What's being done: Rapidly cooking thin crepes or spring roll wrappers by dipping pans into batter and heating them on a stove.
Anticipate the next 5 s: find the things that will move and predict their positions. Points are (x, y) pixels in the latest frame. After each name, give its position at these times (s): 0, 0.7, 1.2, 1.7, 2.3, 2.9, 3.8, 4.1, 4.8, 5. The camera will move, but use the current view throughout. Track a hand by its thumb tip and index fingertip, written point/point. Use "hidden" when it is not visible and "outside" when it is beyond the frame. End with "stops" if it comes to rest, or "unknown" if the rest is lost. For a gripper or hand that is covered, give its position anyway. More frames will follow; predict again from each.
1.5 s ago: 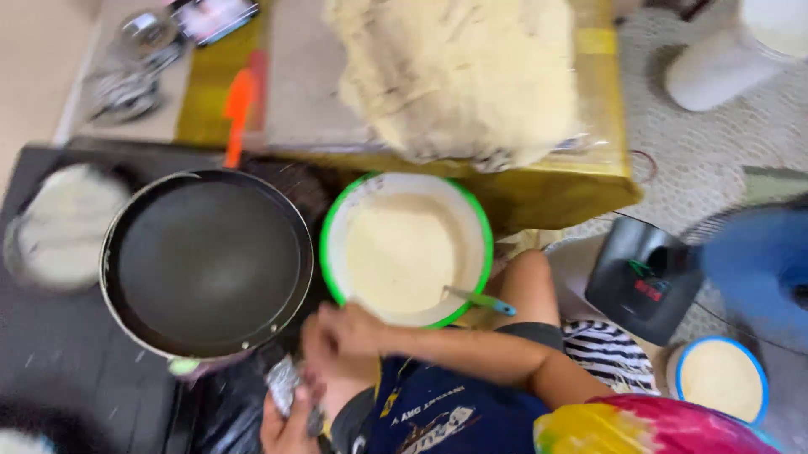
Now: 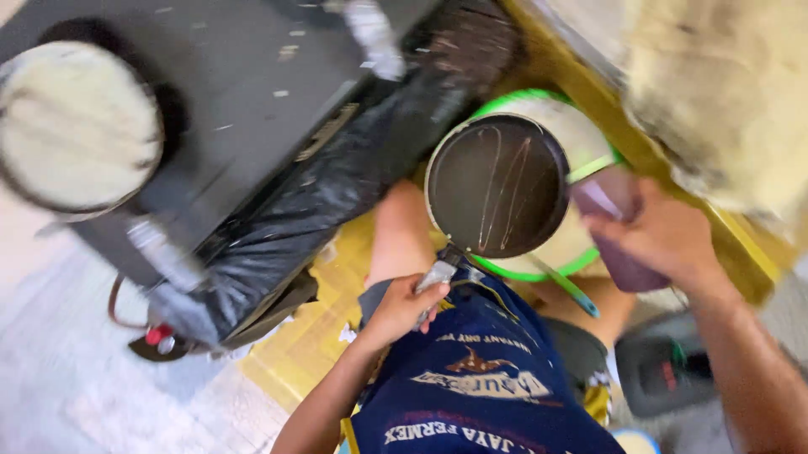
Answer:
black frying pan with foil-wrapped handle: (496, 185) (242, 83) hidden hidden hidden hidden (483, 38) (379, 73) (320, 78) (534, 155)
chocolate squeeze bottle with green cap: (619, 224) (490, 92) stops
ladle with green handle: (558, 281) (558, 281) (558, 281) (558, 281) (558, 281) (558, 281) (558, 281) (558, 281) (592, 225) (616, 242)
thin crepe with chocolate lines: hidden hidden outside (785, 123) outside outside outside outside stops
left hand: (443, 286)/(434, 300) (290, 199)/(306, 212) unknown
right hand: (583, 220)/(624, 193) (392, 137)/(442, 70) outside (784, 116)/(784, 113) outside outside (612, 268)/(608, 245) (526, 270)/(532, 255) (642, 265)/(642, 260) (677, 292)/(676, 281)

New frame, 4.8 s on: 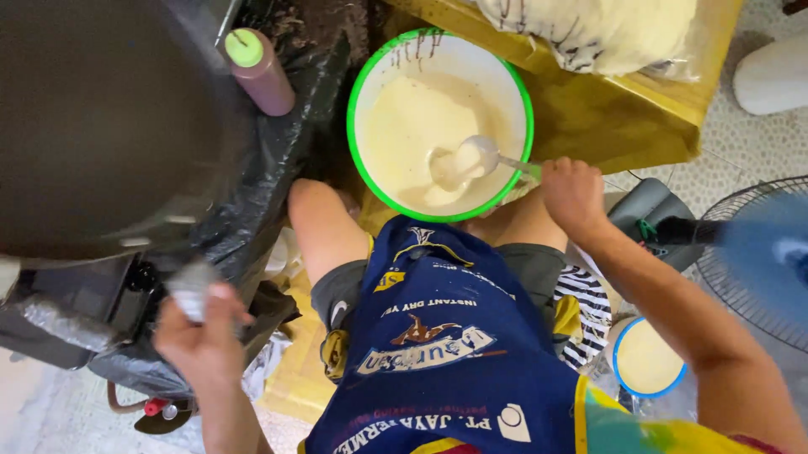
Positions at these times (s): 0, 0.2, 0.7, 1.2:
black frying pan with foil-wrapped handle: (95, 126) (381, 117) (427, 128) (403, 128)
ladle with green handle: (497, 159) (525, 166) (493, 146) (487, 93)
left hand: (220, 277)/(225, 285) (352, 250)/(338, 266) (391, 203)/(385, 223) (382, 214)/(391, 236)
right hand: (556, 179)/(555, 174) (594, 191)/(592, 182) (568, 195)/(562, 169) (578, 157)/(563, 129)

